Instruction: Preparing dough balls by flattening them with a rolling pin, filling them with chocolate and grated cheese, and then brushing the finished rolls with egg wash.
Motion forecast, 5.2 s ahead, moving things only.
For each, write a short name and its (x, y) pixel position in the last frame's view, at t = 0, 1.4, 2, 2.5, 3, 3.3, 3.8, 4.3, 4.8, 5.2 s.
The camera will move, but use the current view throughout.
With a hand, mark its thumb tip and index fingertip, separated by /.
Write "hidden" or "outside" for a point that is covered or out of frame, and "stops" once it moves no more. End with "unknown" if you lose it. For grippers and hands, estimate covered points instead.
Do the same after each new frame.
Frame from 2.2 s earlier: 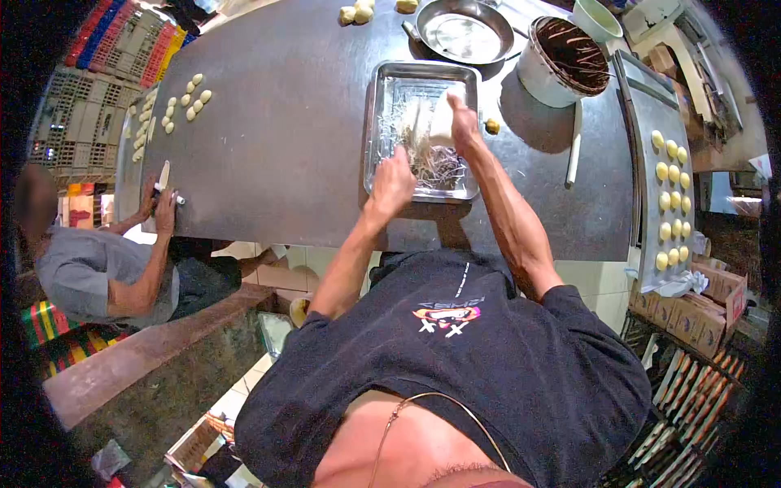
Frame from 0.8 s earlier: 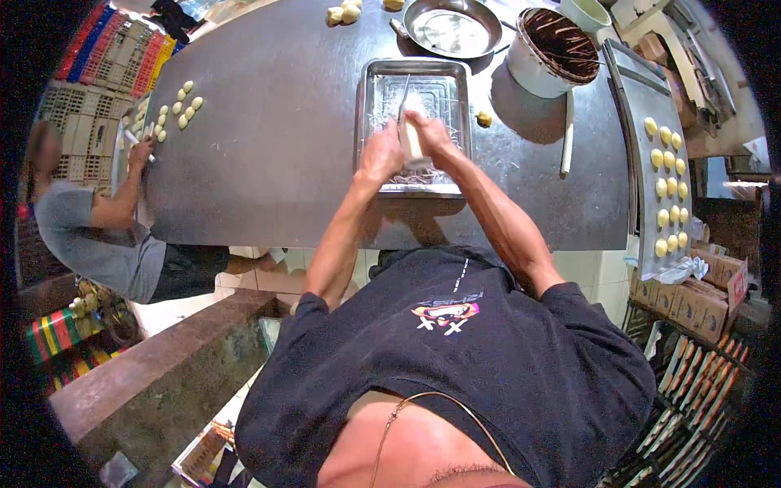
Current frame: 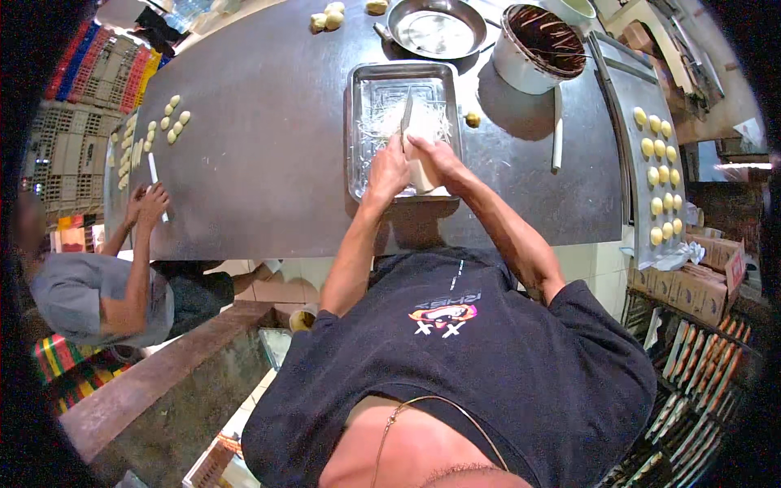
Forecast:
flat metal hand grater: (406, 112) (400, 126) (401, 118) (410, 130) (386, 125) (407, 138) (411, 122) (507, 122) (514, 106) (514, 106)
block of cheese: (422, 168) (421, 118) (417, 136) (431, 120) (408, 132) (425, 99) (425, 140) (532, 141) (536, 127) (536, 127)
rectangular metal tray: (404, 132) (404, 132) (404, 132) (404, 132) (404, 132) (404, 132) (404, 132) (404, 132) (418, 127) (421, 134)
left hand: (403, 154)/(401, 153) (401, 172)/(397, 167) (393, 147)/(389, 150) (402, 169)/(398, 164) (388, 162)/(384, 158) (398, 180)/(395, 174) (398, 151)/(395, 152) (502, 141)/(505, 150) (458, 168)/(458, 160) (454, 197)/(449, 198)
right hand: (415, 130)/(415, 138) (419, 90)/(420, 109) (418, 114)/(420, 115) (436, 92)/(428, 112) (413, 100)/(415, 117) (436, 67)/(437, 83) (421, 117)/(429, 121) (525, 126)/(536, 128) (565, 202)/(566, 201) (573, 184)/(574, 181)

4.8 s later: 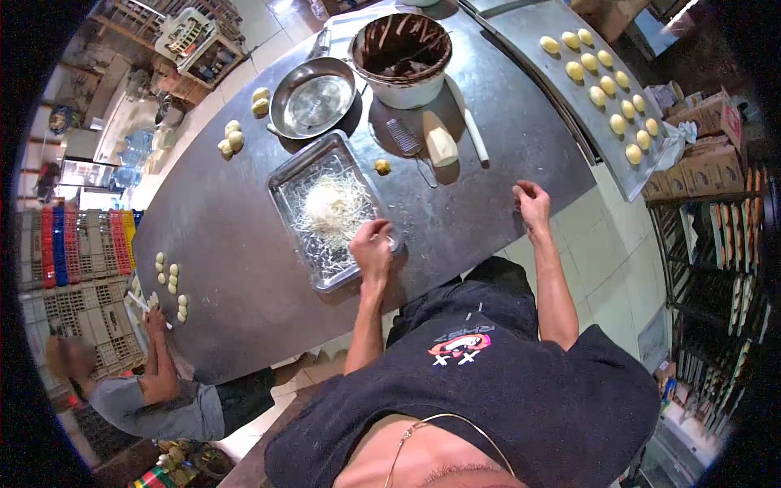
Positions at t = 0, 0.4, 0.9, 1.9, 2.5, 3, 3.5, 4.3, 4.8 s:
rectangular metal tray: (333, 210) (339, 215) (375, 250) stops
dark green plastic bowl: hidden hidden hidden (417, 402) (417, 402) (429, 398) (449, 387) (528, 393) (513, 394)
pink plastic dipper with handle: hidden hidden hidden (412, 432) (412, 432) (425, 416) (457, 426) (457, 449) (448, 433)
pastry brush with yellow-orange handle: hidden hidden hidden hidden (411, 425) (418, 415) (455, 422) (448, 427) (442, 432)
left hand: (386, 224)/(382, 217) (398, 249)/(396, 251) (452, 275)/(445, 273) (535, 383)/(532, 383) (443, 412)/(440, 415) (429, 411)/(429, 413) (459, 429)/(457, 430) (460, 446)/(452, 449) (445, 432)/(444, 436)
right hand: (512, 185)/(515, 182) (513, 162)/(514, 157) (516, 166)/(513, 158) (465, 366)/(457, 369) (441, 369)/(441, 363) (446, 361)/(442, 355) (478, 354)/(477, 349) (566, 333)/(565, 327) (538, 250)/(544, 228)

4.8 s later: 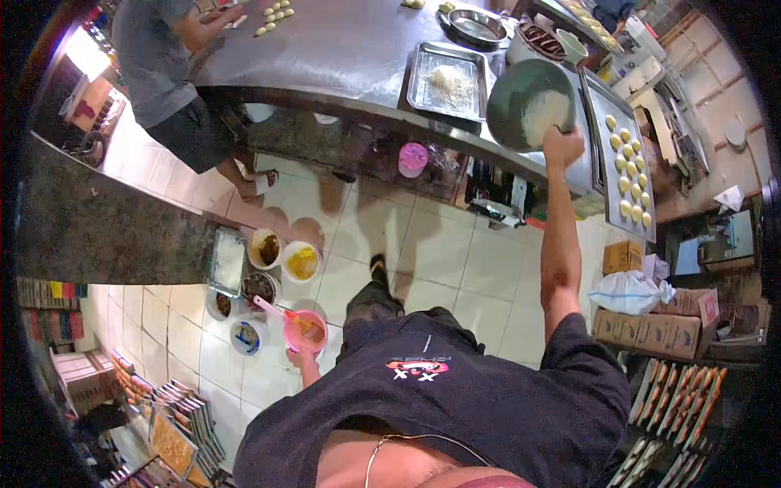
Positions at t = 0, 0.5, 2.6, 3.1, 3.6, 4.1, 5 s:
rectangular metal tray: (227, 260) (227, 260) (227, 260) (227, 260) (239, 260) (269, 225) (504, 52)
dark green plastic bowl: (531, 105) (484, 32) (418, 17) hidden hidden hidden (416, 12)
pink plastic dipper with handle: (305, 331) (316, 281) (407, 408) (334, 390) (288, 371) (267, 345) (296, 259)
pastry brush with yellow-orange handle: (301, 323) (310, 276) (402, 410) (341, 391) (304, 371) (263, 345) (286, 247)
left hand: (299, 333)/(293, 340) (305, 285)/(303, 290) (434, 427)/(431, 432) (366, 407)/(371, 411) (325, 400)/(324, 412) (293, 374)/(290, 381) (297, 281)/(281, 279)
right hand: (555, 125)/(564, 123) (493, 54)/(498, 49) (422, 29)/(429, 24) (279, 245)/(281, 243) (261, 228)/(259, 222) (325, 209)/(321, 202) (534, 45)/(537, 44)

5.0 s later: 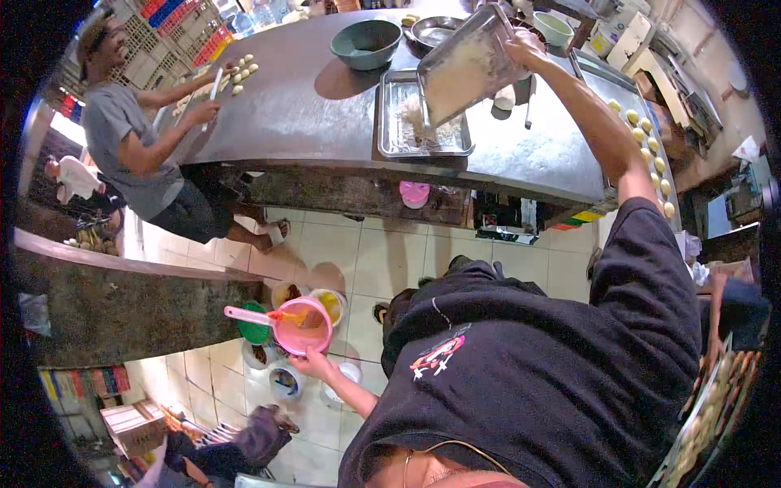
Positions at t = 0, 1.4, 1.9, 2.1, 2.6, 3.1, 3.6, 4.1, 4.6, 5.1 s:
rectangular metal tray: (422, 116) (422, 116) (422, 116) (422, 116) (422, 116) (422, 116) (435, 124) (568, 143) (566, 145) (567, 155)
rectangular metal tray: (471, 65) (479, 54) (504, 70) (521, 77) (570, 162) (562, 142) (562, 142) hidden hidden hidden
pink plastic dipper with handle: (303, 326) (317, 327) (313, 310) (316, 302) (324, 287) (343, 282) (351, 287) (360, 267) stops
pastry brush with yellow-orange handle: (290, 317) (306, 320) (304, 300) (306, 290) (317, 275) (337, 268) (346, 271) (359, 254) stops
left hand: (308, 344)/(294, 343) (324, 345)/(308, 344) (317, 332)/(306, 329) (317, 324)/(307, 321) (322, 307)/(311, 302) (339, 300)/(325, 293) (345, 304)/(332, 296) (350, 285)/(339, 276) (349, 284)/(337, 272) (353, 288)/(341, 281)
right hand: (507, 44)/(511, 41) (508, 23)/(510, 20) (541, 44)/(548, 42) (560, 59)/(566, 59) (577, 210)/(583, 212) (479, 166)/(470, 174) (478, 157)/(481, 158) (597, 191)/(596, 194) (598, 183)/(599, 198) (577, 199)/(596, 218)

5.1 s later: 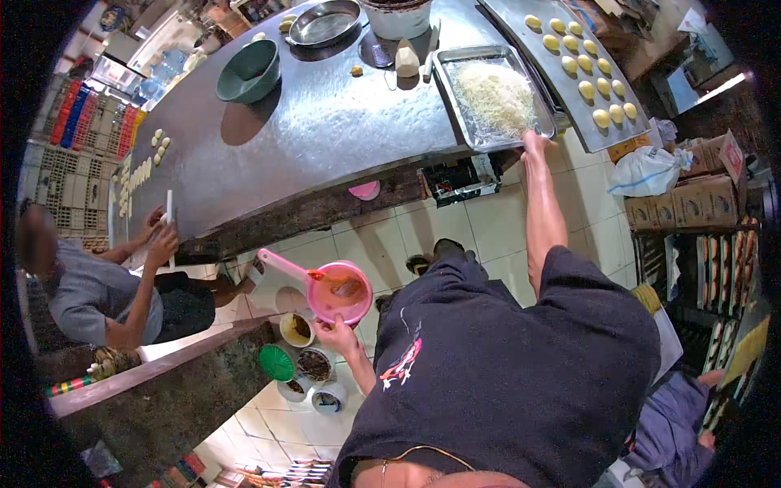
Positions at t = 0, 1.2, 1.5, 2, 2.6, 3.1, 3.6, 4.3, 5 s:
rectangular metal tray: (494, 96) (319, 119) stops
pink plastic dipper with handle: (339, 294) (358, 252) (413, 180) (463, 110) (488, 76) (471, 66) (474, 69) stops
pastry brush with yellow-orange handle: (333, 283) (360, 236) (415, 171) (478, 118) (544, 90) (643, 134) (606, 123) (646, 122) (644, 100)
left hand: (338, 314)/(325, 312) (344, 273)/(334, 266) (384, 191)/(381, 181) (426, 114)/(427, 99) (461, 77)/(457, 69) (439, 67)/(432, 73) (438, 79)/(432, 85) (436, 86)/(431, 92) (439, 88)/(428, 92)
right hand: (523, 135)/(551, 146) (391, 197)/(384, 177) (424, 168)/(421, 147) (480, 118)/(477, 110) (566, 95)/(561, 95) (651, 141)/(648, 139) (612, 124)/(616, 122) (649, 123)/(649, 123) (648, 103)/(645, 104)

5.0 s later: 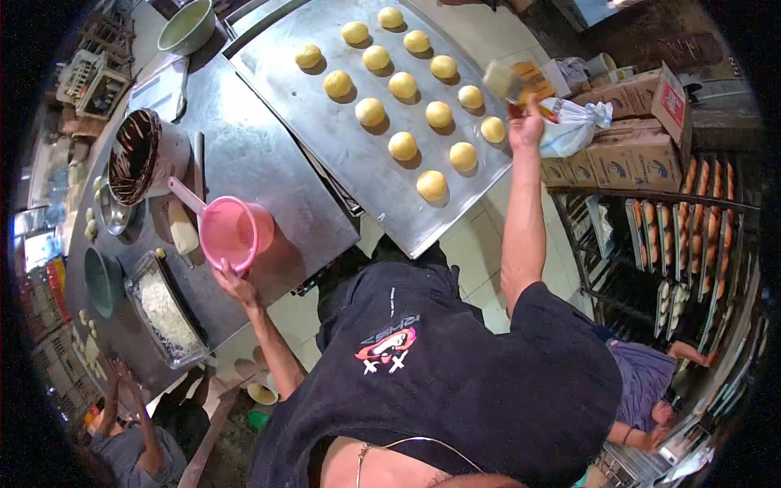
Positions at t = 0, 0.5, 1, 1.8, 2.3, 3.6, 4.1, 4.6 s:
pastry brush with yellow-orange handle: (516, 90) (492, 65) (447, 56) (410, 3) (405, 3) (331, 22) (331, 27) (341, 68)
left hand: (219, 261)/(218, 254) (211, 279)/(210, 272) (210, 293)/(220, 271) (243, 279)/(238, 278) (244, 277)/(242, 277) (246, 272)/(247, 275) (249, 272)/(250, 275) (221, 271)/(232, 262)
right hand: (523, 96)/(519, 96) (490, 62)/(488, 63) (444, 52)/(447, 49) outside (396, 3)/outside (318, 31)/(317, 28) (336, 16)/(338, 18) (343, 74)/(336, 68)

